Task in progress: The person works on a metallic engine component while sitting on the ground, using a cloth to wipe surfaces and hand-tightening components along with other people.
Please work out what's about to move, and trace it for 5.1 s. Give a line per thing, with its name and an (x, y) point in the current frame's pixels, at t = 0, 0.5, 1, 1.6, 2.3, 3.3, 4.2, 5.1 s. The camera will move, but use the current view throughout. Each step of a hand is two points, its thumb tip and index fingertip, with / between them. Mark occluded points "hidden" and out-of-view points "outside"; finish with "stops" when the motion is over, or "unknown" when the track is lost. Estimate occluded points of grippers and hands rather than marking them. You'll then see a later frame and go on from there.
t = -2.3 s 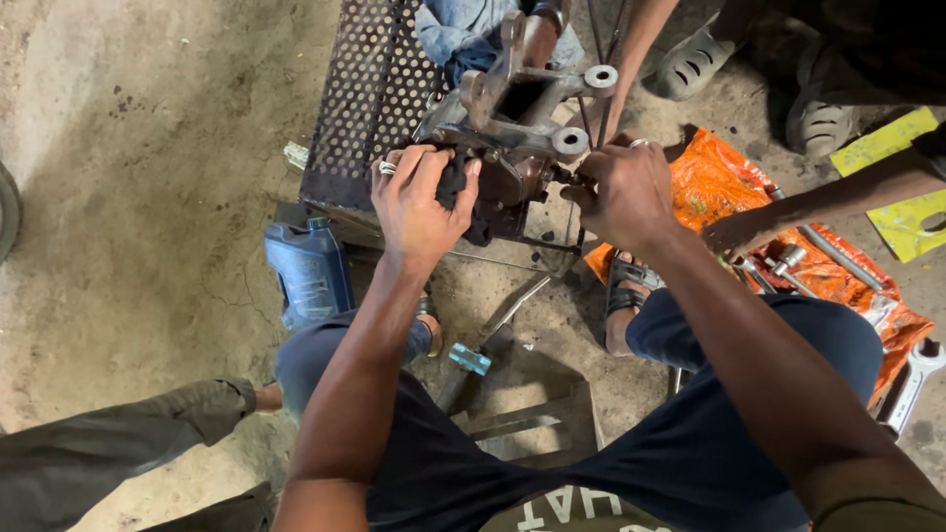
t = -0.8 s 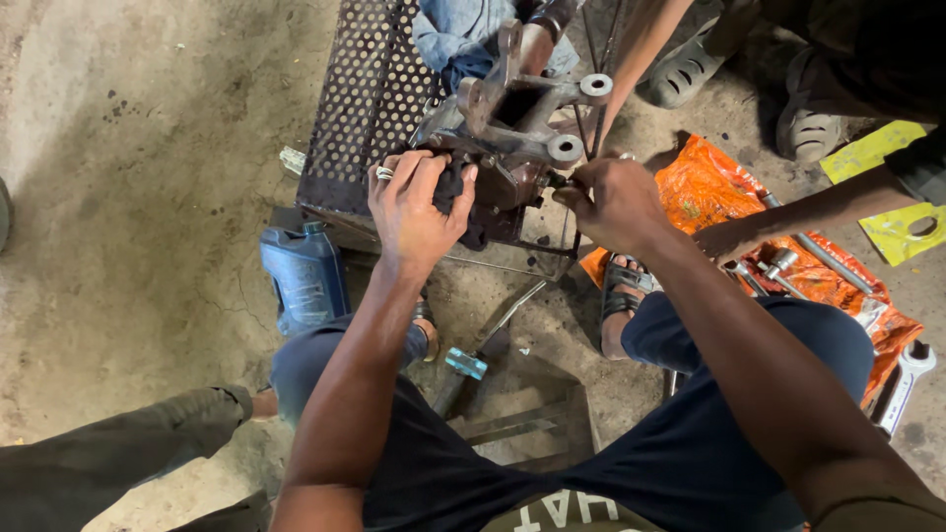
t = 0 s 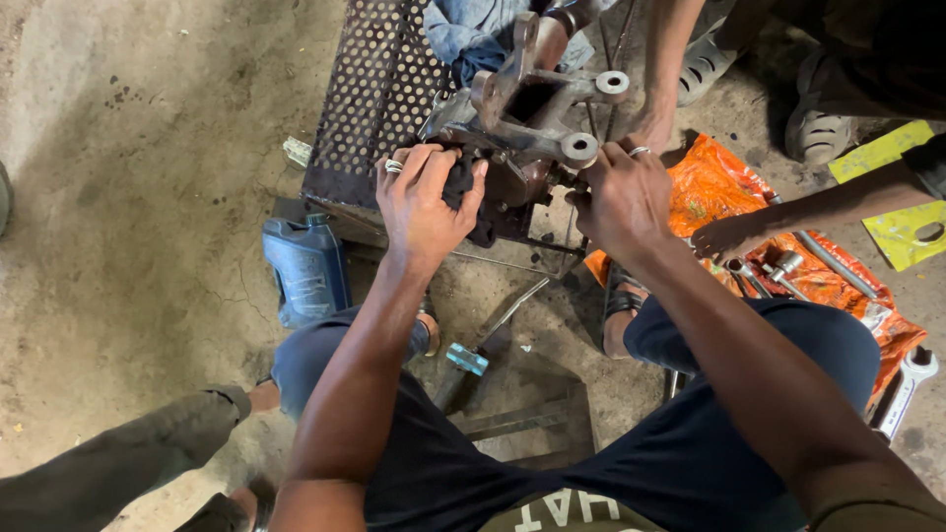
dark cloth rag: (464, 189) (464, 189) (462, 191) (464, 190) (467, 190) (467, 192) (392, 221) (442, 196)
left hand: (480, 164)/(458, 159) (481, 164)/(459, 159) (479, 164)/(457, 159) (481, 165)/(459, 159) (482, 164)/(461, 160) (484, 167)/(461, 159) (407, 197)/(387, 190) (461, 169)/(436, 161)
right hand: (580, 200)/(588, 166) (573, 192)/(586, 198) (574, 189)/(606, 171) (586, 165)/(583, 168) (586, 172)/(590, 177) (589, 194)/(596, 189) (588, 186)/(596, 185) (562, 185)/(575, 178)

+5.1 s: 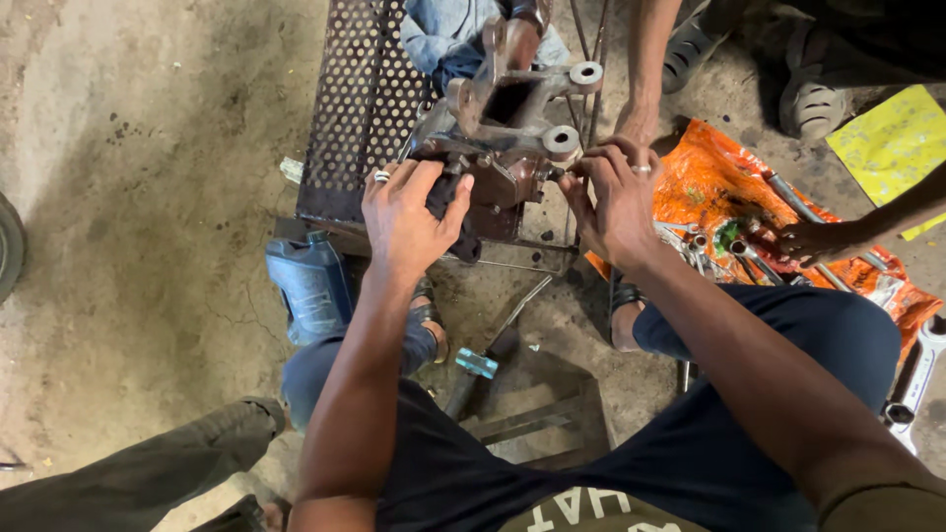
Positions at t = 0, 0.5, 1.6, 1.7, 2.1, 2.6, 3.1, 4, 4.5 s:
right hand: (567, 183)/(579, 175) (564, 181)/(577, 177) (570, 196)/(579, 156) (569, 193)/(579, 143) (574, 196)/(584, 159) (581, 200)/(588, 171) (573, 195)/(577, 151) (578, 201)/(586, 193) (566, 200)/(578, 184)

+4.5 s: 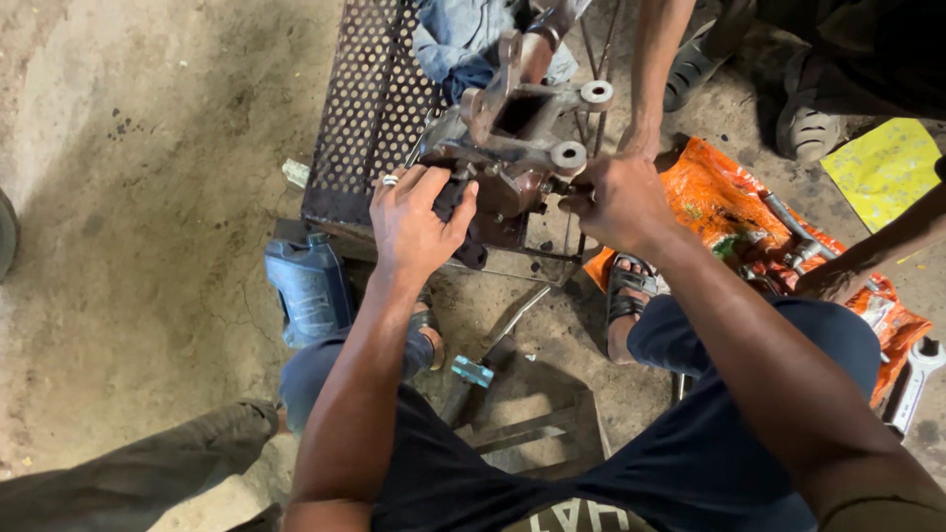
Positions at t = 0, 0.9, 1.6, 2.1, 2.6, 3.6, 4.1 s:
right hand: (568, 206)/(581, 190) (568, 203)/(587, 208) (564, 185)/(567, 183) (579, 196)/(583, 186) (572, 189)/(583, 185) (575, 171)/(581, 194) (576, 164)/(576, 198)

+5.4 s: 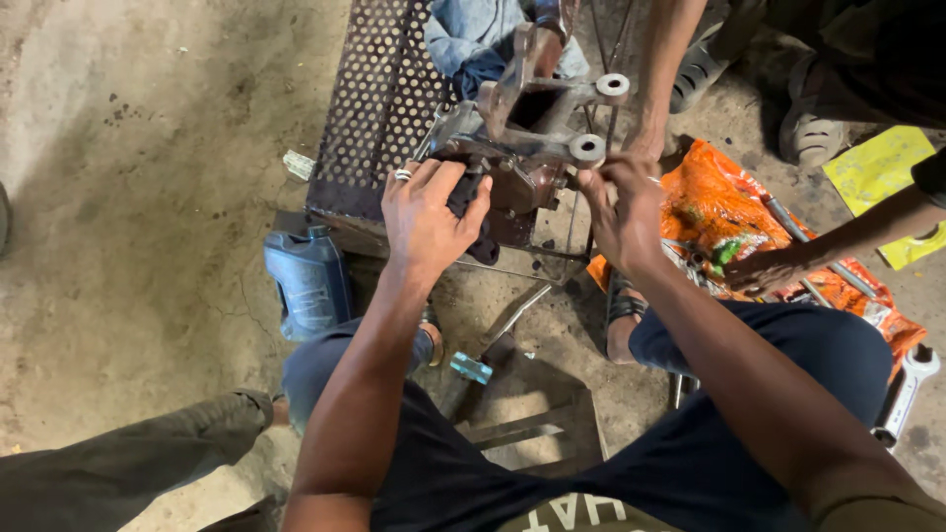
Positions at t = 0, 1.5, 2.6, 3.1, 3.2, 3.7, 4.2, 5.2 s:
right hand: (583, 177)/(593, 181) (590, 207)/(598, 183) (594, 209)/(598, 178) (592, 198)/(602, 172) (580, 203)/(597, 171) (573, 211)/(604, 178) stops

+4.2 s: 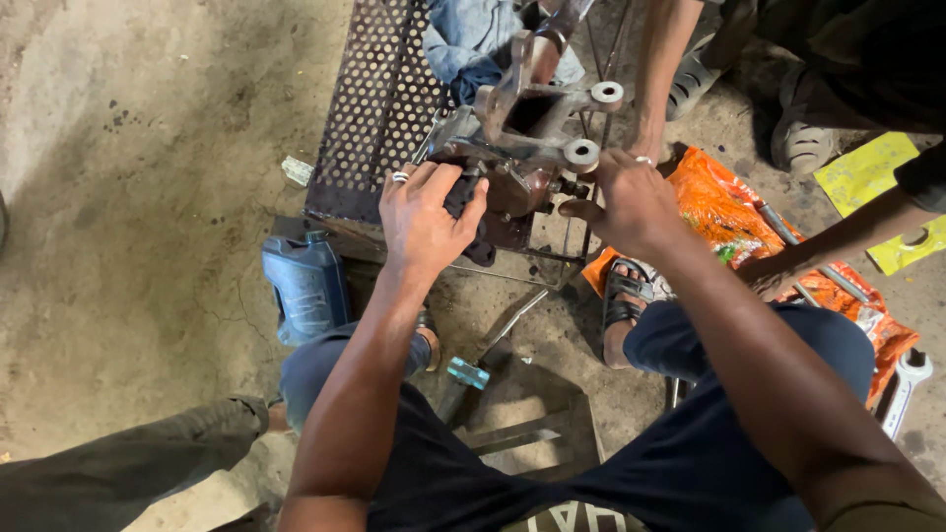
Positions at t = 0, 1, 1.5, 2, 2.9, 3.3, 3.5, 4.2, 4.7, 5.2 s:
dark cloth rag: (464, 207) (462, 207) (464, 208) (464, 207) (464, 213) (381, 180) (358, 163) (368, 166) stops
short metal threaded shaft: (572, 188) (569, 188) (567, 191) (569, 189) (569, 188) (591, 213) (589, 204) (574, 205) stops
left hand: (483, 182)/(462, 177) (480, 183)/(460, 180) (481, 183)/(460, 179) (482, 184)/(461, 180) (482, 184)/(459, 178) (402, 154)/(383, 153) (375, 140)/(356, 142) (385, 135)/(365, 135) stops
right hand: (566, 208)/(603, 185) (565, 210)/(582, 182) (579, 210)/(577, 170) (570, 198)/(569, 202) (578, 190)/(588, 193) (611, 190)/(606, 191) (605, 208)/(617, 199) (585, 208)/(597, 201) (578, 209)/(581, 196) (580, 211)/(581, 205)

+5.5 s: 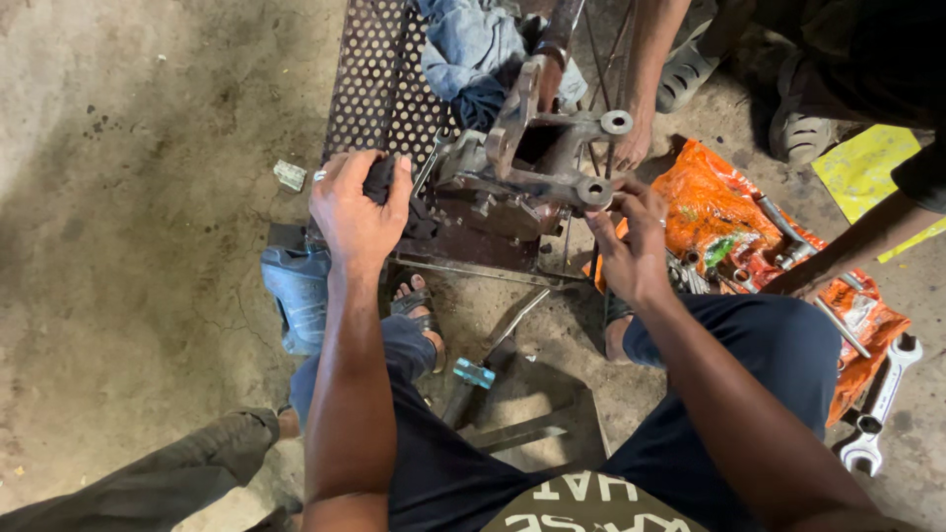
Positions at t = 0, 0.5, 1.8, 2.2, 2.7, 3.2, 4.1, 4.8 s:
dark cloth rag: (384, 188) (387, 188) (400, 185) (396, 183) (401, 187) (407, 190) (421, 335) (578, 368)
short metal threaded shaft: (581, 210) (581, 211) (585, 203) (582, 200) (585, 197) (580, 200) (582, 192) (586, 174)
left hand: (404, 158)/(381, 158) (406, 157)/(383, 158) (416, 159)/(392, 159) (416, 159)/(393, 163) (420, 164)/(398, 172) (426, 169)/(403, 170) (549, 429)/(549, 417) (673, 471)/(671, 457)
right hand: (596, 221)/(593, 215) (591, 220)/(591, 215) (594, 196)/(586, 197) (598, 195)/(594, 189) (591, 202)/(591, 188) (583, 214)/(600, 186) (578, 207)/(590, 195) (579, 189)/(568, 164)

